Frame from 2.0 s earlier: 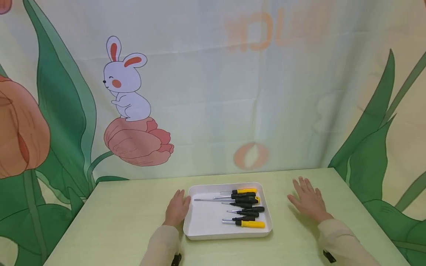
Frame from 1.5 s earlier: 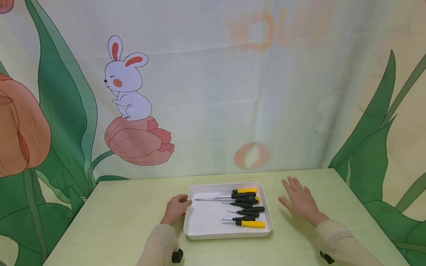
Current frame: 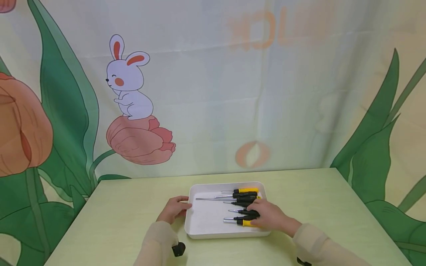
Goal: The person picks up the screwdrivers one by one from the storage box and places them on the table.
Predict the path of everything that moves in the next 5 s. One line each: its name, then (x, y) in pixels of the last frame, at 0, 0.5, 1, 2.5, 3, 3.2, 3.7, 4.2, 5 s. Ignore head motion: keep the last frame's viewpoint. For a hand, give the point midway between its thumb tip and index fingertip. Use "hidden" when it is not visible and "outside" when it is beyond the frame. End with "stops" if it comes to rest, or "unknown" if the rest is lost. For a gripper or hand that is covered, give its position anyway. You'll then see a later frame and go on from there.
yellow-handled screwdriver: (247, 223) (247, 223) (246, 223) (245, 224) (244, 224) (244, 223) (247, 216) (246, 214) (244, 220)
right hand: (241, 208) (237, 216) (236, 218) (238, 215) (238, 215) (238, 215) (239, 208) (236, 203) (233, 206)

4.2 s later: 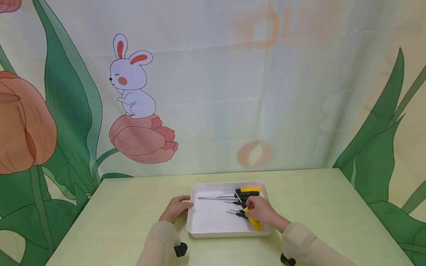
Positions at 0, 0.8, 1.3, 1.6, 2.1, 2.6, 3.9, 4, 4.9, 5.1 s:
yellow-handled screwdriver: (248, 213) (246, 219) (244, 232) (242, 240) (239, 252) (239, 259) (239, 262) stops
right hand: (238, 202) (235, 205) (233, 216) (232, 224) (230, 239) (232, 246) (234, 250) (234, 249) (234, 243) (235, 235)

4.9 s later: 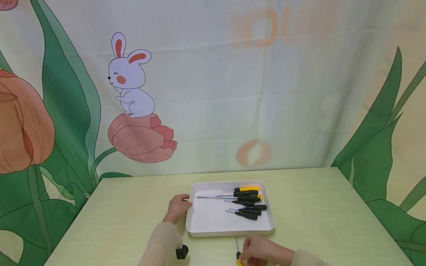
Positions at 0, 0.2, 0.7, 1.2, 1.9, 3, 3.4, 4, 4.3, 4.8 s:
small black screwdriver: (244, 214) (244, 214) (244, 214) (244, 214) (241, 213) (241, 213) (244, 208) (245, 212) (243, 218) (244, 229)
right hand: (233, 242) (234, 234) (232, 208) (232, 201) (233, 203) (233, 205) (235, 200) (234, 201) (232, 204) (233, 214)

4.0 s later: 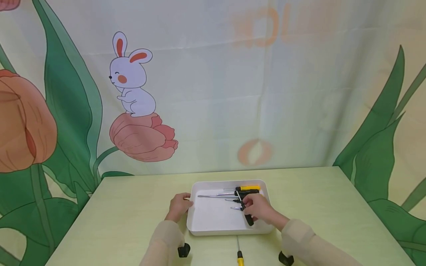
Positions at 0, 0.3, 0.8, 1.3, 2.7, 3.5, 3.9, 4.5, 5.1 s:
small black screwdriver: (246, 211) (244, 217) (244, 228) (246, 240) (249, 257) stops
right hand: (235, 200) (233, 203) (234, 213) (236, 224) (241, 246) stops

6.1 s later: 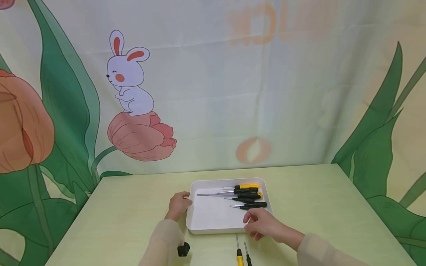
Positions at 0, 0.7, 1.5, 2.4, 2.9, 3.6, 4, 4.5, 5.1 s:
black-handled screwdriver: (246, 208) (246, 208) (245, 208) (246, 208) (246, 207) (248, 201) (249, 198) (251, 199) (251, 210)
right hand: (236, 215) (236, 200) (237, 201) (236, 200) (237, 198) (240, 193) (241, 191) (241, 193) (240, 200)

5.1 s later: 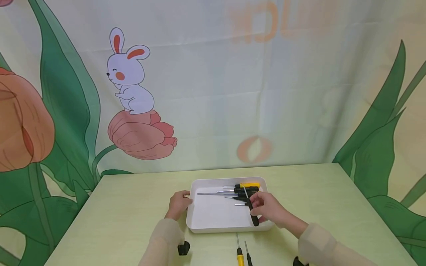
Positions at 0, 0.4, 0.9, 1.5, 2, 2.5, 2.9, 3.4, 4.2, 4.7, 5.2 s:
black-handled screwdriver: (252, 209) (252, 218) (254, 231) (256, 247) (257, 252) (257, 256) stops
right hand: (241, 199) (241, 206) (243, 218) (245, 232) (247, 240) (248, 243) (249, 244) (249, 244) stops

